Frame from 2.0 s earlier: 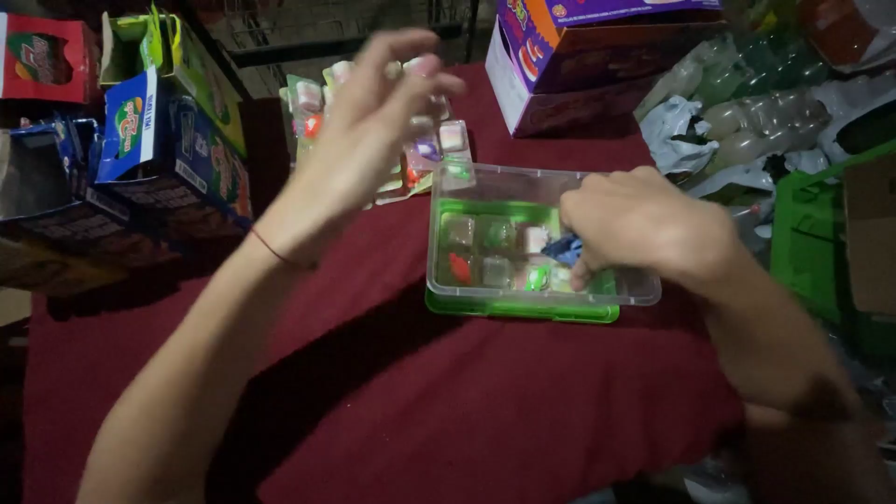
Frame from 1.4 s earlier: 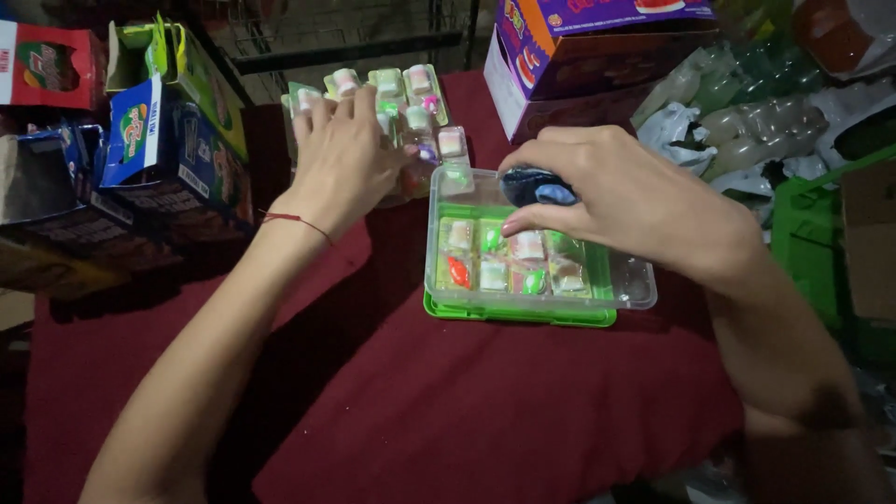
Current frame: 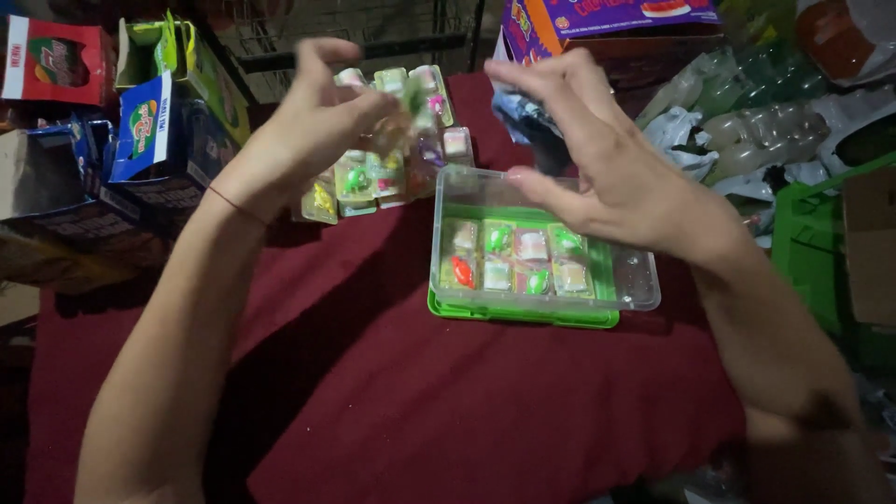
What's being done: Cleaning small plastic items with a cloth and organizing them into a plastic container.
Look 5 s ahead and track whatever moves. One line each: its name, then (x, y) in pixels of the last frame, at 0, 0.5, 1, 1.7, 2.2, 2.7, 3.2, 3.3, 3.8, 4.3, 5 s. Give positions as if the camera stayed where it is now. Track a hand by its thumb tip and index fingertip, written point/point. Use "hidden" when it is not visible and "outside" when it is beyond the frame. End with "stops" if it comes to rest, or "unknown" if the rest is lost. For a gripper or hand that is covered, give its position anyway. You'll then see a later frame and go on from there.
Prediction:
blue patterned cloth: (529, 126) (463, 203) (460, 216) (515, 123) (578, 49) (486, 127) (521, 112) (518, 110) (519, 122) (495, 122) (505, 126)
candy blister pack with red toy: (399, 112) (479, 112) (497, 116) (459, 137) (455, 123) (459, 141) (468, 126) (473, 135) (471, 133) (462, 147) (475, 164)
left hand: (385, 96)/(353, 52) (437, 91)/(489, 76) (456, 97)/(525, 82) (440, 97)/(486, 84) (460, 98)/(481, 99) (491, 170)/(498, 106) (489, 140)/(482, 97) (500, 160)/(499, 112) (501, 148)/(499, 97) (436, 106)/(470, 116) (440, 109)/(493, 144)
right hand: (508, 184)/(496, 71) (465, 219)/(437, 206) (467, 229)/(432, 207) (559, 144)/(494, 98) (600, 75)/outside (521, 160)/(473, 110) (554, 129)/(520, 93) (555, 117)/(507, 82) (560, 133)/(517, 106) (530, 154)/(494, 105) (545, 150)/(499, 95)

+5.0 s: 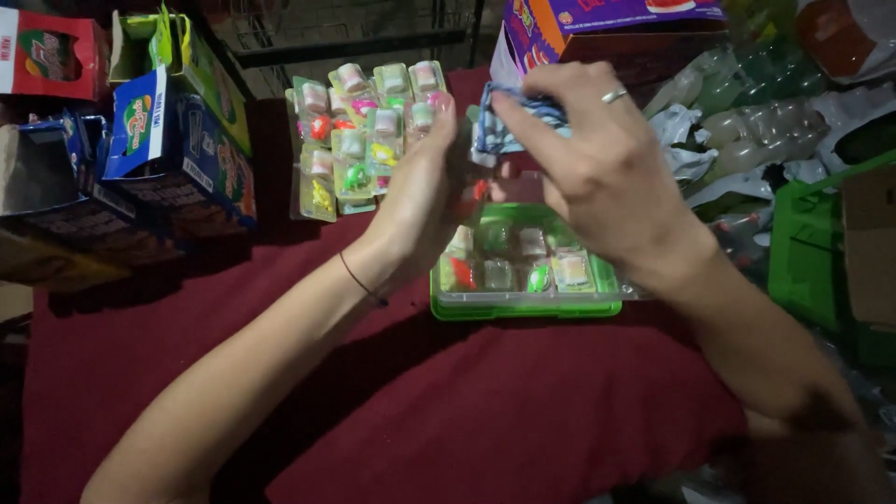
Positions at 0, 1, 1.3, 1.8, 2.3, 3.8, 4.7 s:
blue patterned cloth: (510, 123) (481, 158) (513, 156) (492, 151) (522, 143) (529, 187) (528, 252)
candy blister pack with red toy: (477, 162) (454, 136) (453, 137) (474, 131) (477, 157) (471, 157) (462, 260)
left hand: (442, 106)/(496, 142) (421, 76)/(489, 79) (426, 67)/(492, 71) (453, 101)/(488, 112) (449, 96)/(499, 112) (437, 92)/(487, 87) (493, 161)/(501, 142)
right hand: (549, 148)/(504, 92) (475, 221)/(443, 205) (499, 201)/(485, 184) (507, 195)/(471, 165) (548, 174)/(504, 162) (508, 201)/(527, 174) (515, 281)/(543, 241)

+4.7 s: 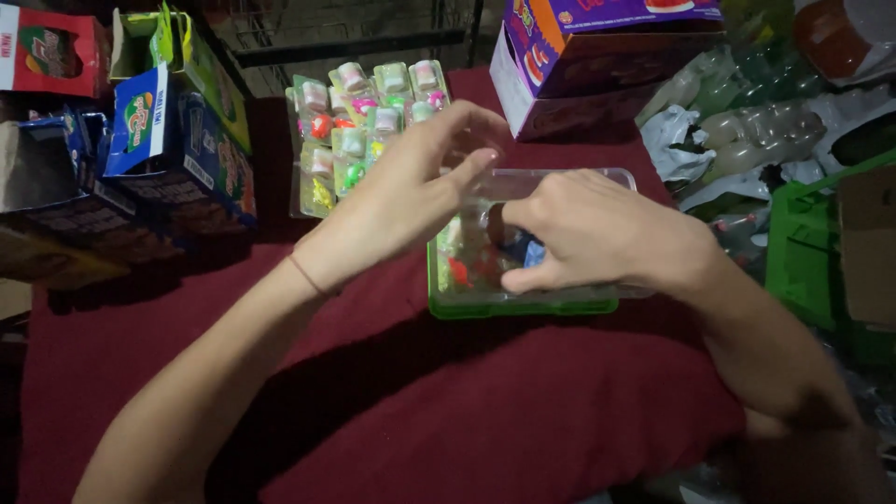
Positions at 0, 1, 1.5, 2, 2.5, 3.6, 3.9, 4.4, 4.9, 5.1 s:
blue patterned cloth: (525, 249) (545, 128) (550, 117) (541, 115) (470, 151) (493, 92) (509, 55) (505, 64) (494, 110) (512, 99)
candy blister pack with yellow toy: hidden (385, 141) (389, 140) (381, 141) (438, 147) (471, 160) (476, 142) (499, 163) (480, 155) (468, 138)
left hand: (489, 158)/(498, 139) (392, 126)/(359, 99) (399, 127)/(352, 59) (383, 125)/(372, 106) (453, 84)/(481, 110) (442, 72)/(508, 87) (440, 89)/(506, 92) (518, 167)/(506, 109) (515, 157)/(451, 21) (498, 143)/(424, 21)
right hand: (512, 278)/(540, 239) (529, 155)/(536, 63) (524, 140)/(535, 60) (542, 123)/(532, 99) (501, 190)/(492, 168) (493, 172)/(483, 126) (546, 100)/(521, 68) (581, 115)/(535, 74) (548, 146)/(496, 92) (568, 124)/(524, 87)

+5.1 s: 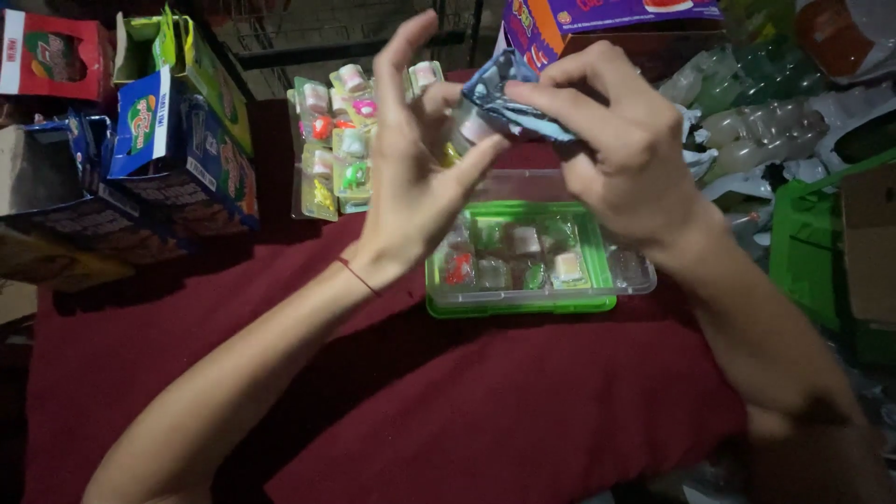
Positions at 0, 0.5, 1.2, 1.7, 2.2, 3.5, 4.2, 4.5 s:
blue patterned cloth: (512, 101) (512, 94) (492, 147) (463, 146) (460, 159) (414, 214) (414, 200) (426, 202)
candy blister pack with yellow toy: (469, 140) (486, 158) (442, 115) (480, 190) hidden (407, 118) (437, 148) (445, 160)
left hand: (499, 145)/(425, 24) (482, 106)/(491, 66) (409, 78)/(421, 41) (435, 115)/(467, 107) (446, 99)/(469, 90) (380, 90)/(419, 112) (406, 140)/(427, 144) (410, 138)/(432, 146)
right hand: (568, 125)/(524, 89) (559, 135)/(524, 84) (550, 190)/(494, 142) (498, 178)/(474, 127) (480, 236)/(468, 149) (429, 216)/(406, 203) (438, 208)/(411, 186) (442, 199)/(417, 183)

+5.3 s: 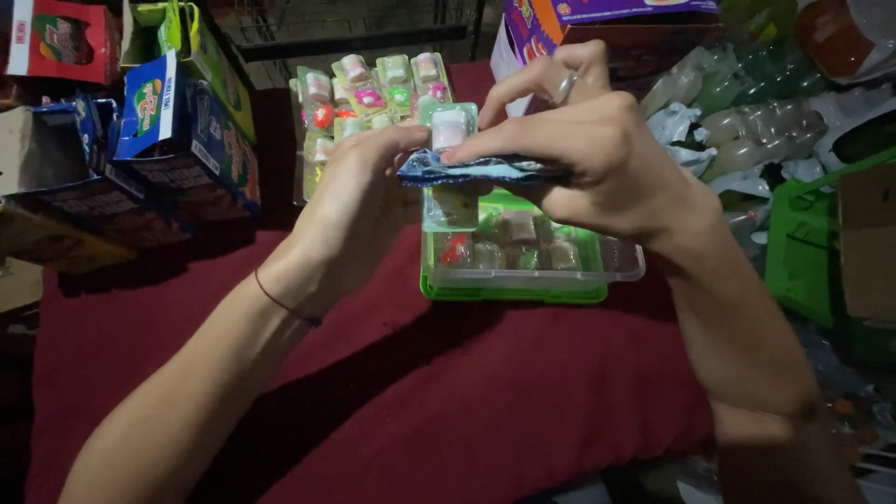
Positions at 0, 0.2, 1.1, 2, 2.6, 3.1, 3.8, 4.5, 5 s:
blue patterned cloth: (469, 169) (475, 166) (530, 163) (508, 215) (562, 110) (547, 255) (565, 144) (402, 152) (424, 84)
clear plastic container with green lid: (529, 227) (529, 227) (529, 227) (529, 227) (529, 227) (529, 224) (564, 203) stops
candy blister pack with yellow toy: (451, 165) (453, 168) (482, 177) (487, 234) (529, 213) stops
candy blister pack with purple toy: hidden hidden (432, 119) (432, 119) (432, 119) (428, 116) (407, 101) (429, 92) (413, 144)
left hand: (417, 129)/(449, 138) (418, 132)/(451, 140) (453, 150)/(479, 144) (394, 110)/(383, 65) (422, 129)/(400, 103) (443, 124)/(400, 82) (403, 93)/(381, 73) (399, 60)/(455, 70) (400, 79)/(447, 70)
right hand: (540, 182)/(459, 155) (552, 179)/(475, 151) (472, 206)/(457, 105) (479, 236)/(487, 198) (510, 138)/(532, 56) (517, 285)/(515, 256) (554, 176)/(533, 125) (436, 177)/(401, 157) (447, 161)/(425, 93)

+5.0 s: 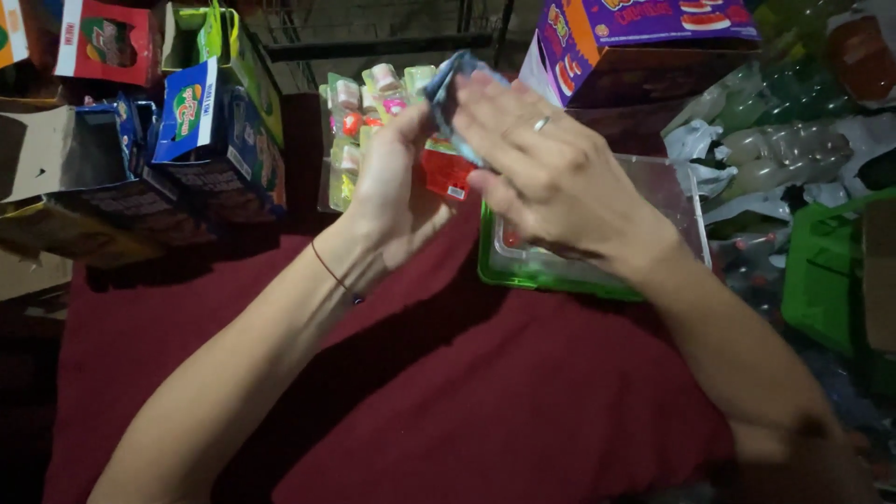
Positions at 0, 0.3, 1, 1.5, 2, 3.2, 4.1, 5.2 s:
blue patterned cloth: (456, 101) (447, 99) (524, 85) (512, 105) (558, 101) (503, 95) (466, 121) (476, 152)
candy blister pack with purple toy: (447, 160) (447, 160) (498, 132) (511, 144) (518, 115) (487, 148) (443, 99) (477, 111)
left hand: (432, 94)/(478, 86) (426, 96)/(480, 74) (503, 144)/(477, 84) (549, 150)/(472, 8) (540, 136)/(460, 4) (412, 72)/(504, 99) (413, 57)/(463, 50) (439, 82)/(491, 73)
right hand: (475, 176)/(457, 109) (454, 209)/(448, 124) (590, 137)/(529, 70) (556, 149)/(518, 87) (564, 120)/(546, 66) (513, 156)/(504, 103) (497, 170)/(481, 145) (503, 182)/(474, 138)

